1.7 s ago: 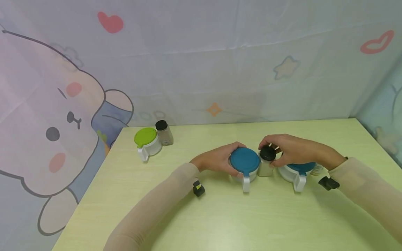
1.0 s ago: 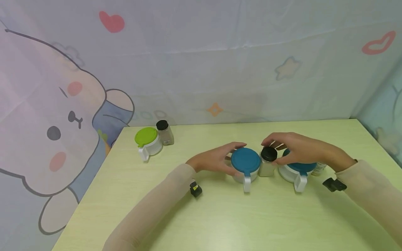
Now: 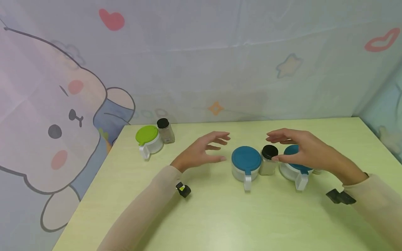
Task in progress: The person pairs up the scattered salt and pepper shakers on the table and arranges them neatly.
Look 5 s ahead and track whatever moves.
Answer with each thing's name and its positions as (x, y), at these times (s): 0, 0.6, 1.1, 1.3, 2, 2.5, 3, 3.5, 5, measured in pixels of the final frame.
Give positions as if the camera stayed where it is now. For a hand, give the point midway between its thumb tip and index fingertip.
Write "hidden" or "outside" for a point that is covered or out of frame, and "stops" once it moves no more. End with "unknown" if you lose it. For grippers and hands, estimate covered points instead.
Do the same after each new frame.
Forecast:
left hand: (225, 145) (216, 143) (210, 142) (207, 142) (198, 140) (194, 139) (189, 138) (187, 139) (165, 137)
right hand: (264, 146) (259, 147) (248, 150) (243, 151) (231, 154) (222, 159) (214, 160) (209, 161) (191, 154)

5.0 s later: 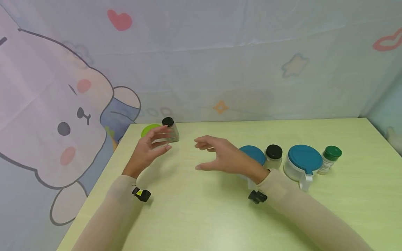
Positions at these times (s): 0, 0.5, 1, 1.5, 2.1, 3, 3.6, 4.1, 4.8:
left hand: (170, 136) (161, 135) (156, 133) (153, 133) (150, 132) (153, 130) stops
right hand: (195, 153) (191, 151) (186, 148) (183, 142) (180, 139) (178, 136) (174, 133) (176, 130) (174, 128)

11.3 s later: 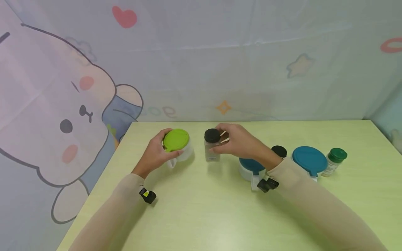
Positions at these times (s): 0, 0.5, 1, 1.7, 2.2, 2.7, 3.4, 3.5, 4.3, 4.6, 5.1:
white seasoning pot with green lid: (178, 144) (183, 146) (187, 149) (190, 152) (194, 155) (199, 158) (203, 160) (204, 161) (205, 163) stops
black-capped clear glass shaker: (212, 145) (219, 147) (223, 149) (224, 149) (225, 151) (227, 152) (228, 154) (228, 154) (227, 159) stops
left hand: (179, 140) (183, 142) (188, 144) (191, 147) (195, 151) (199, 153) (203, 155) (203, 156) (204, 158) stops
right hand: (210, 144) (216, 145) (219, 147) (220, 147) (222, 149) (223, 149) (225, 150) (225, 151) (224, 155) stops

